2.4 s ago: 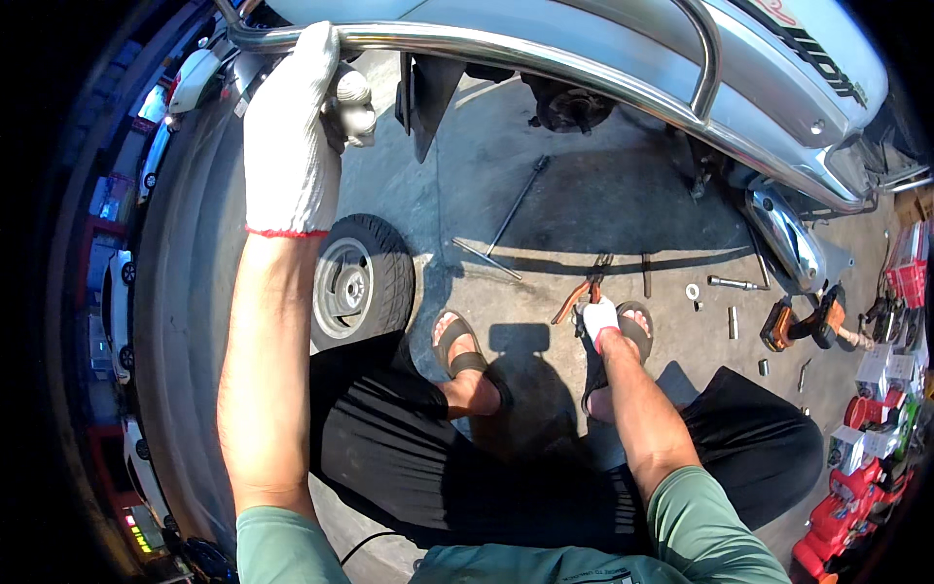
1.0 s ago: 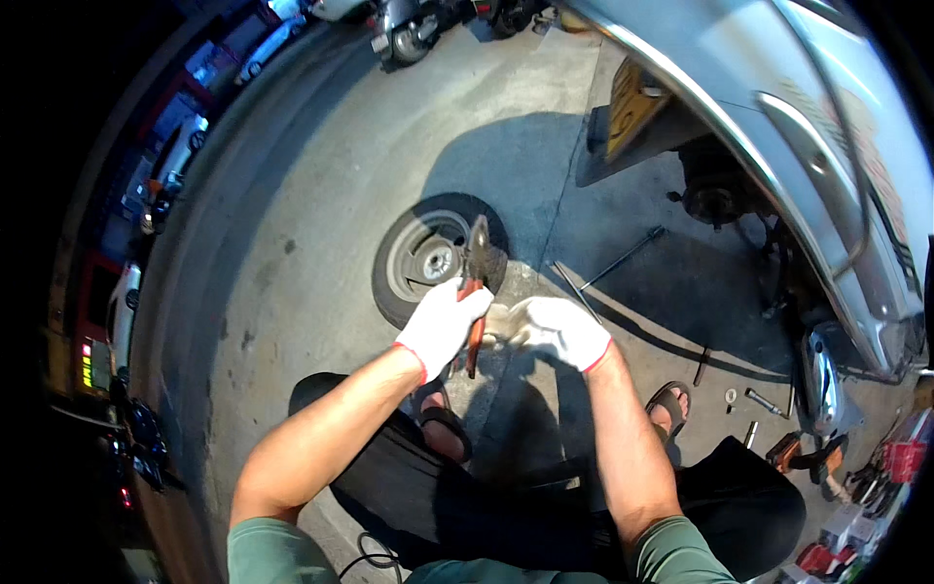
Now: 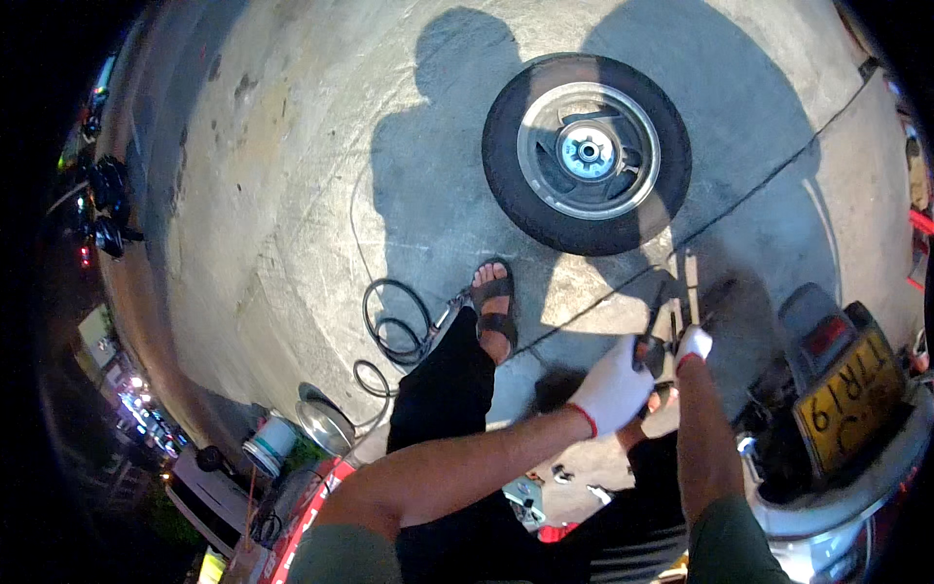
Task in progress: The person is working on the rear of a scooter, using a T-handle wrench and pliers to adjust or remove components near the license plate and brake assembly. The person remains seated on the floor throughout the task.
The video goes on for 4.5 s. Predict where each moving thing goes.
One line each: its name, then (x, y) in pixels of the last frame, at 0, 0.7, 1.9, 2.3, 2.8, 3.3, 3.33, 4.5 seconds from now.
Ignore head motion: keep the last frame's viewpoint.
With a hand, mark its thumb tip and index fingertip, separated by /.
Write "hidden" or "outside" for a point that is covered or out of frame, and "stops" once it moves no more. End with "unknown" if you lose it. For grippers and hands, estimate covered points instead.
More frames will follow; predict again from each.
red-handled pliers: (648, 328) (295, 371) hidden hidden hidden (920, 263) (921, 277) (804, 266)
T-handle socket wrench: (695, 324) (754, 501) (852, 159) (678, 128) (869, 85) hidden hidden (756, 228)
left hand: (644, 370)/(637, 353) (321, 400)/(321, 388) unknown
right hand: (692, 323)/(684, 322) (770, 495)/(744, 505) (802, 160)/(763, 163) (578, 223)/(543, 186) (821, 68)/(777, 38) unknown

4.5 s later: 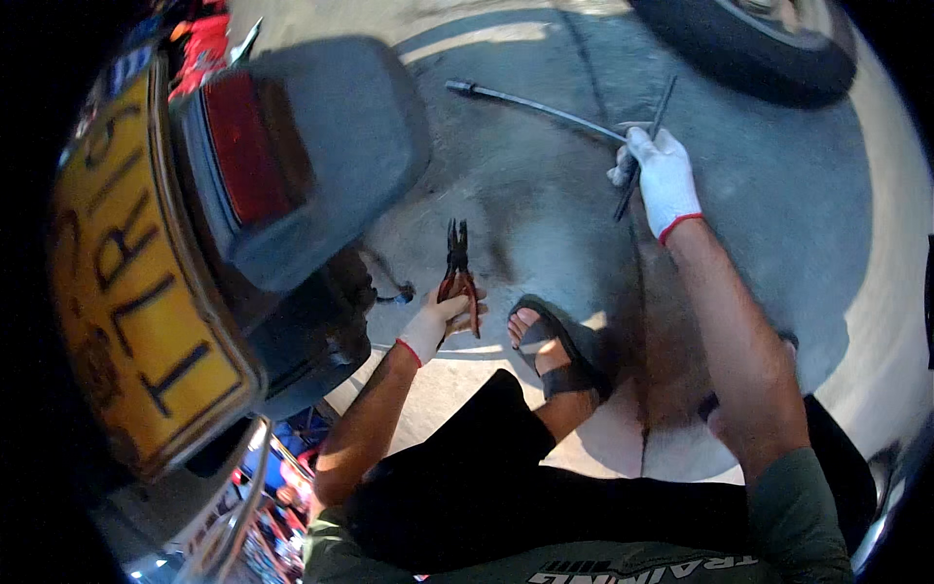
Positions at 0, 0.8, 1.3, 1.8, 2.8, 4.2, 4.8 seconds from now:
red-handled pliers: (458, 267) (412, 265) (404, 268) (397, 242) (392, 258) (384, 252) (384, 256)
T-handle socket wrench: (566, 117) (521, 127) (525, 124) (536, 128) (531, 125) (499, 155) (502, 156)
left hand: (466, 297)/(472, 282) (425, 286)/(431, 271) (426, 287)/(423, 273) (415, 259)/(399, 240) (416, 259)/(426, 253) (410, 263)/(412, 265) (423, 265)/(419, 264)
right hand: (633, 128)/(622, 133) (564, 134)/(558, 134) (565, 132)/(560, 130) (564, 133)/(560, 131) (564, 122)/(559, 127) (590, 92)/(583, 112) (589, 111)/(588, 126)

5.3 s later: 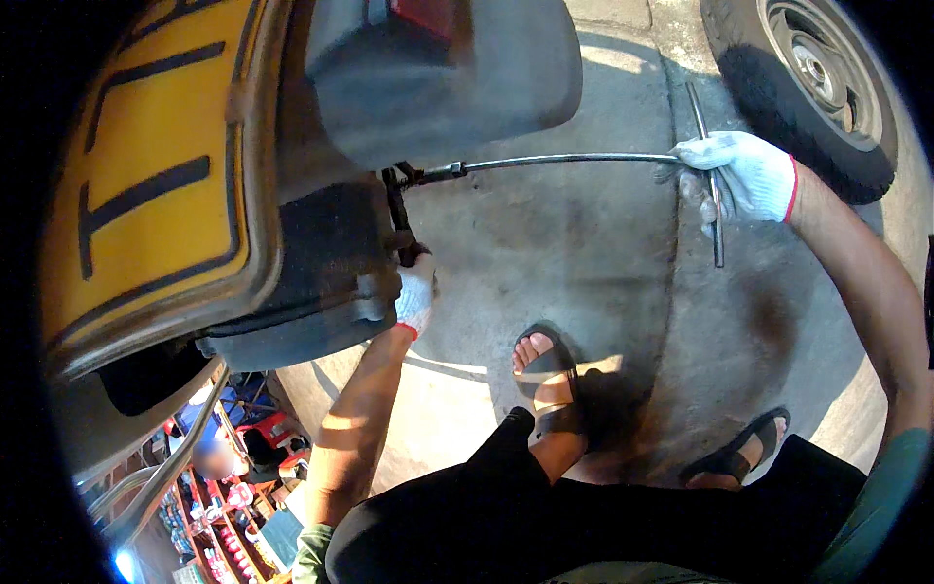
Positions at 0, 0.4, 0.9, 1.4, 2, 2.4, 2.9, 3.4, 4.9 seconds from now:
T-handle socket wrench: (584, 156) (584, 154) (582, 142) (582, 147) (595, 134) (601, 149) (590, 128) (583, 141) (620, 147)
right hand: (686, 146)/(671, 164) (681, 149)/(678, 161) (693, 136)/(685, 126) (705, 150)/(690, 160) (693, 142)/(685, 126) (700, 133)/(695, 147) (703, 116)/(695, 102) (699, 156)/(682, 127) (708, 155)/(697, 95)

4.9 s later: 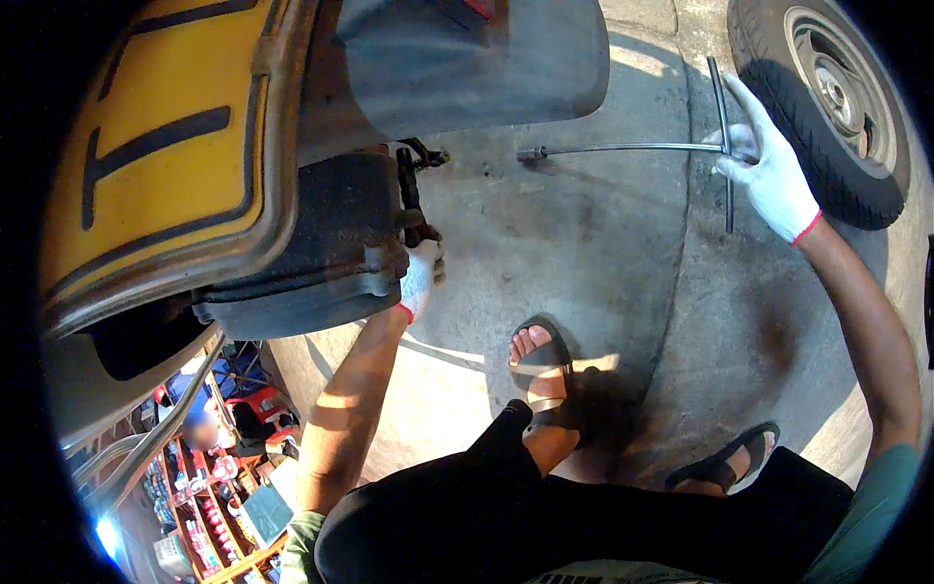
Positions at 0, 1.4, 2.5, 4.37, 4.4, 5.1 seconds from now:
T-handle socket wrench: (635, 146) (610, 140) (603, 133) (603, 129) (608, 126) (639, 188)
right hand: (722, 162)/(716, 102) (704, 138)/(686, 137) (725, 143)/(704, 131) (715, 136)/(704, 126) (710, 137)/(701, 130) (701, 178)/(695, 179)

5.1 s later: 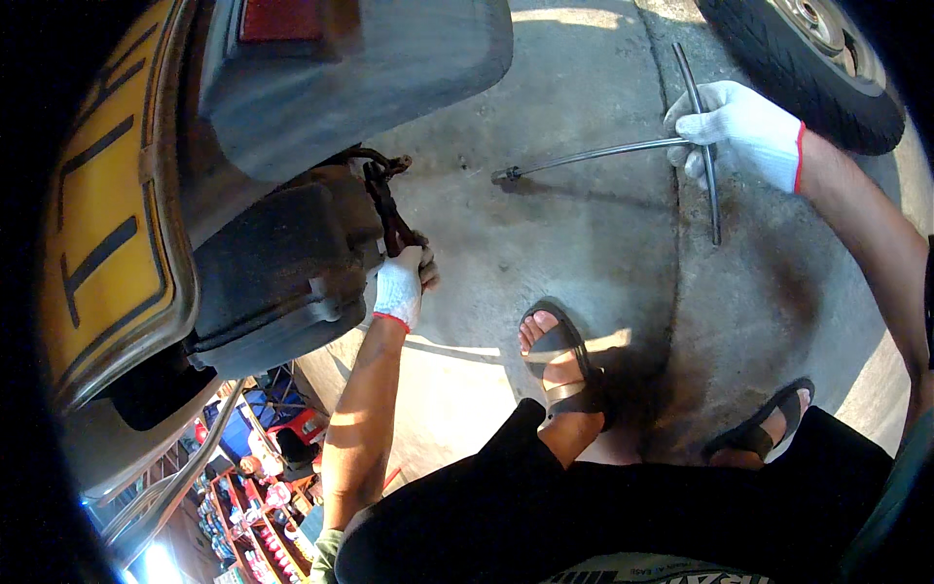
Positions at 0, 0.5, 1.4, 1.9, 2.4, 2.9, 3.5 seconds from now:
T-handle socket wrench: (613, 149) (583, 108) (571, 122) (572, 97) (576, 95) (569, 87) (565, 106)
left hand: (422, 249)/(421, 245) (427, 248)/(423, 248) (422, 255)/(421, 246) (435, 243)/(435, 233) (426, 245)/(426, 239) (425, 247)/(424, 237) (425, 248)/(424, 246)
right hand: (677, 124)/(673, 127) (693, 81)/(680, 81) (675, 115)/(656, 98) (715, 74)/(692, 74) (687, 99)/(672, 95) (699, 75)/(685, 66) (687, 105)/(653, 80)

